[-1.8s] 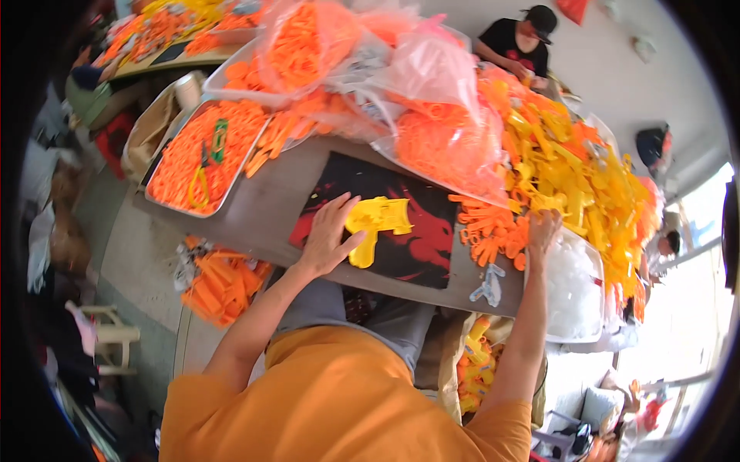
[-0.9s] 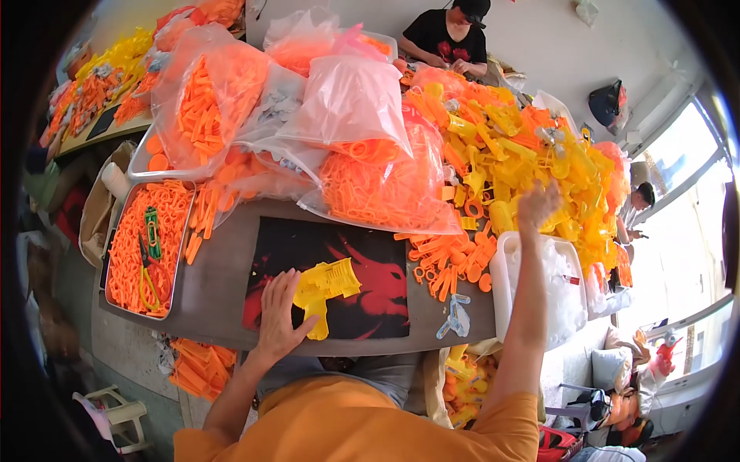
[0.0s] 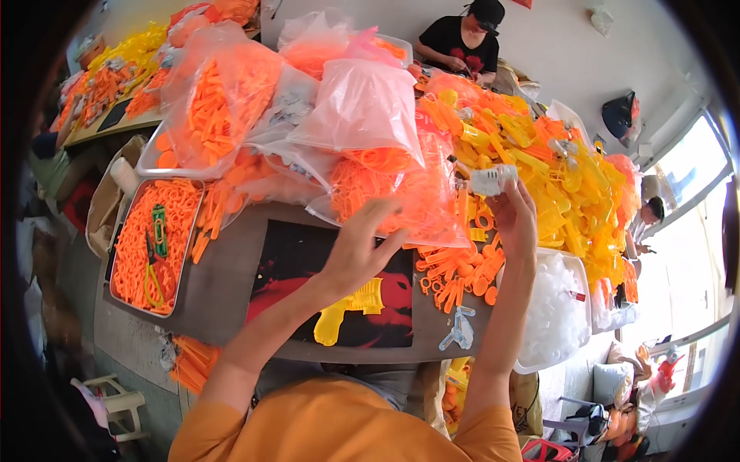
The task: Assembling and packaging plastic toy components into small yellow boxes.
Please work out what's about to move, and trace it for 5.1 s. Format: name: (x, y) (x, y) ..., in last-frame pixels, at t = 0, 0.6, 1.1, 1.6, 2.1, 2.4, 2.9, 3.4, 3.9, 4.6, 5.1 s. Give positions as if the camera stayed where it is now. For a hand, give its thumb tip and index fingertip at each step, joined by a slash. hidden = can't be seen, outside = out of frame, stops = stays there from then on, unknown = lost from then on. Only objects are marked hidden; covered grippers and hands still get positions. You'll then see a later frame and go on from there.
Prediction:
yellow toy gun shell: (353, 300) (353, 300) (350, 296) (326, 286) (343, 282) (347, 283) (330, 294) (332, 279) (333, 276) (327, 277) (322, 276)
white motor unit with tube: (493, 180) (467, 254) (431, 335) (331, 320) (342, 313) (343, 325) (339, 323) (319, 318) stops
orange battery compartment: hidden (350, 320) (438, 341) (415, 307) (415, 307) (415, 307) (415, 307) (415, 307) (357, 324) (316, 307) (314, 286)
left hand: (406, 231)/(410, 206) (414, 266)/(418, 250) (341, 288)/(331, 263) (317, 281)/(318, 266) (324, 284)/(329, 272) (327, 291)/(329, 274) (315, 287)/(319, 275) (330, 292)/(325, 287) (332, 288)/(323, 286) (316, 286)/(313, 269) (319, 301)/(309, 267)
right hand: (512, 181)/(500, 170) (421, 270)/(435, 222) (490, 277)/(469, 279) (351, 293)/(352, 291) (354, 299)/(361, 298) (356, 301)/(360, 301) (348, 299)/(355, 299) (374, 311)/(380, 291) (377, 332)/(374, 318) (314, 330)/(315, 308) (339, 284)/(335, 269)

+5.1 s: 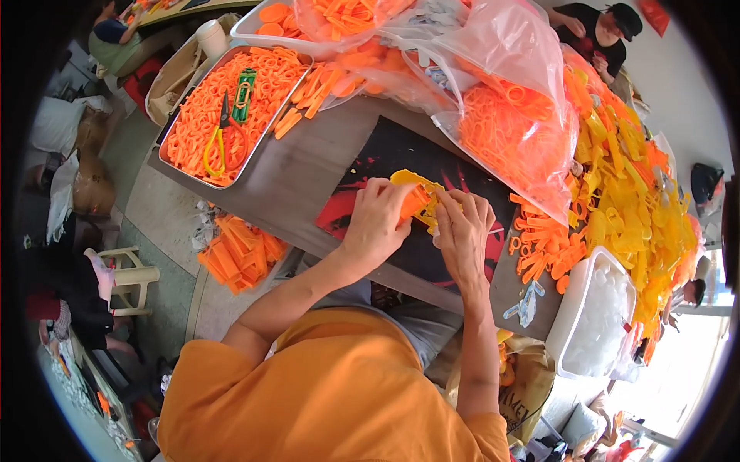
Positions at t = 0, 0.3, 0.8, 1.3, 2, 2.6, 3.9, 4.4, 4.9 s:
yellow toy gun shell: (424, 194) (423, 193) (415, 189) (425, 194) (446, 211) (443, 209) (442, 219) (443, 227) (430, 217)
white motor unit with tube: (442, 236) (440, 237) (437, 237) (440, 238) (451, 233) (459, 230) (462, 202) (467, 204) (451, 185)
orange battery compartment: (414, 202) (408, 207) (406, 207) (413, 201) hidden hidden hidden hidden (421, 187)
left hand: (408, 221)/(415, 180) (407, 217)/(413, 184) (403, 220)/(412, 187) (407, 219)/(413, 204) (436, 208)/(437, 202) (434, 231)/(427, 219) (438, 212)/(451, 182) (446, 213)/(461, 184) (439, 201)/(443, 177)
right hand: (440, 210)/(441, 193) (436, 208)/(437, 193) (429, 200)/(427, 190) (444, 206)/(434, 199) (435, 249)/(442, 221) (485, 204)/(482, 207) (466, 193)/(471, 202) (471, 198)/(469, 198) (439, 214)/(445, 209)

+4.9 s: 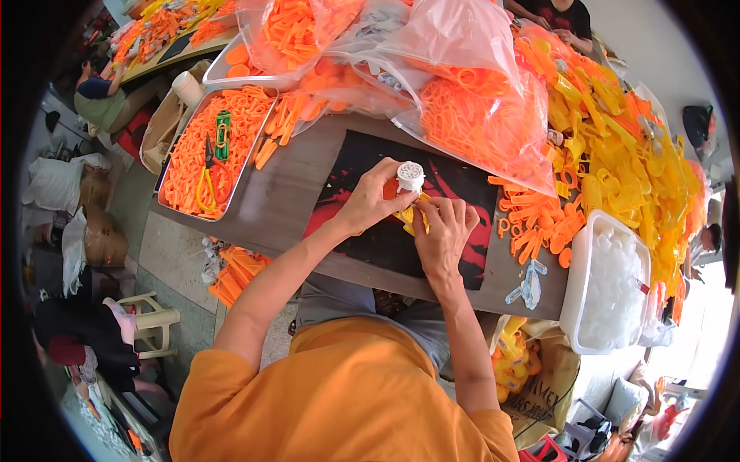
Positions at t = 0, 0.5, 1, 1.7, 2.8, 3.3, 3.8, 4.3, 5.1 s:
yellow toy gun shell: (409, 215) (413, 214) (419, 215) (422, 218) (421, 220) (417, 225) (419, 205) (422, 201) (417, 213)
white motor unit with tube: (409, 178) (411, 178) (412, 178) (418, 184) (424, 194) (427, 202) (416, 179) (424, 183) (428, 199)
orange battery compartment: (392, 188) (394, 190) (394, 189) (398, 189) hidden hidden (364, 215) (371, 212) (375, 215)
left hand: (414, 198)/(415, 174) (417, 198)/(415, 177) (419, 199)/(416, 178) (420, 203)/(421, 171) (417, 210)/(426, 181) (417, 214)/(432, 187) (410, 195)/(426, 164) (409, 194)/(431, 172) (413, 207)/(427, 190)
right hand: (419, 211)/(422, 205) (419, 218)/(428, 215) (445, 224)/(446, 235) (426, 218)/(432, 219) (416, 217)/(422, 214) (416, 225)/(433, 212) (412, 223)/(443, 174) (418, 218)/(443, 168) (412, 224)/(442, 177)

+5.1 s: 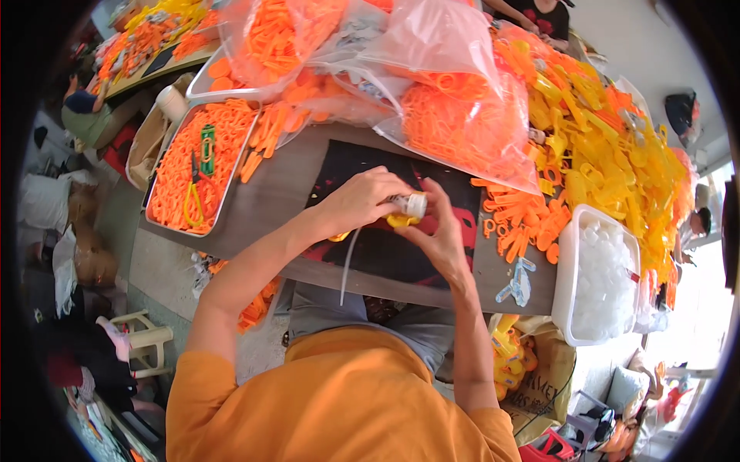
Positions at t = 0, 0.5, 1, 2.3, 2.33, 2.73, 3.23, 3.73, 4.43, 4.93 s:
yellow toy gun shell: (400, 218) (389, 210) (392, 211) (398, 220) (400, 219) (398, 220) (395, 218) (387, 205) (361, 190) (295, 142)
white motor unit with tube: (410, 204) (406, 208) (406, 209) (413, 212) (413, 212) (414, 213) (411, 211) (396, 201) (397, 198) (311, 145)
orange battery compartment: (359, 223) (362, 224) (375, 209) (364, 251) (366, 250) (366, 250) (365, 247) hidden hidden (270, 140)
left hand: (396, 213)/(409, 195) (377, 191)/(378, 175) (376, 224)/(371, 212) (397, 217)/(384, 201) (396, 218)/(384, 201) (395, 217)/(382, 204) (389, 212)/(379, 200) (390, 212)/(382, 207) (394, 228)/(399, 210) (280, 168)/(294, 145)
right hand: (396, 230)/(423, 182) (487, 222)/(497, 222) (423, 257)/(427, 247) (398, 255)/(393, 231) (393, 259)/(391, 234) (397, 257)/(388, 234) (398, 249)/(389, 231) (409, 227)/(404, 201) (407, 217)/(407, 201) (461, 219)/(465, 204)

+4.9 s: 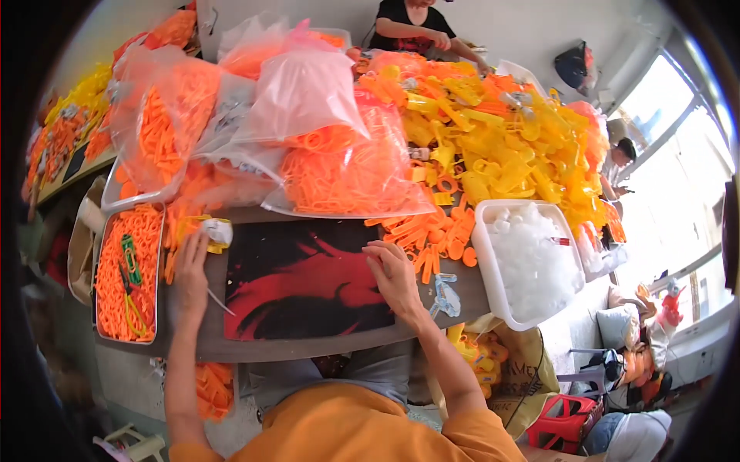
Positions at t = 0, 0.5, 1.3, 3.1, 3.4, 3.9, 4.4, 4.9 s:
yellow toy gun shell: hidden hidden hidden (544, 121) (365, 258) (308, 278) (304, 290) (299, 292)
white motor unit with tube: hidden hidden hidden hidden hidden (167, 352) (169, 358) (215, 372)
left hand: (198, 260)/(204, 236) (251, 300)/(256, 287) (297, 339)/(298, 325) (309, 336)/(312, 325) (292, 372)/(294, 366) (166, 345)/(158, 342) (177, 359)/(163, 354) (214, 380)/(206, 369)
right hand: (367, 261)/(366, 246) (513, 178)/(533, 177) (516, 165)/(534, 166) (557, 148)/(564, 149) (366, 225)/(353, 227) (297, 247)/(281, 231) (299, 255)/(292, 252) (218, 333)/(208, 330)

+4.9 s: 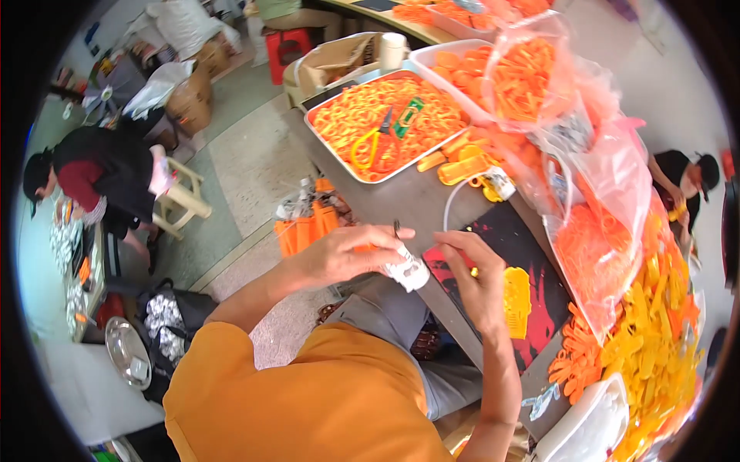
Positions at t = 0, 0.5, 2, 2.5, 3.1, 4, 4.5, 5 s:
yellow toy gun shell: (515, 300) (515, 300) (514, 271) (501, 278) (516, 271) (519, 274) (516, 267) (513, 265)
white motor unit with tube: (406, 270) (471, 333) (509, 318) (506, 324) (506, 313) (487, 304) (526, 294) hidden
orange battery compartment: hidden (423, 313) (542, 358) (542, 358) (531, 342) (507, 272) (496, 267) (503, 269)
left hand: (385, 269)/(397, 258) (450, 314)/(470, 319) (506, 260)/(516, 252) (498, 277)/(507, 264) (508, 282)/(503, 274) (497, 284)/(511, 251) (484, 281)/(498, 256) (490, 279)/(501, 257)
right hand: (446, 252)/(440, 240) (480, 300)/(471, 285) (512, 294)/(514, 294) (507, 295)/(509, 299) (524, 366)/(543, 359) (471, 309)/(516, 298) (540, 293)/(528, 291) (527, 280)/(537, 269)

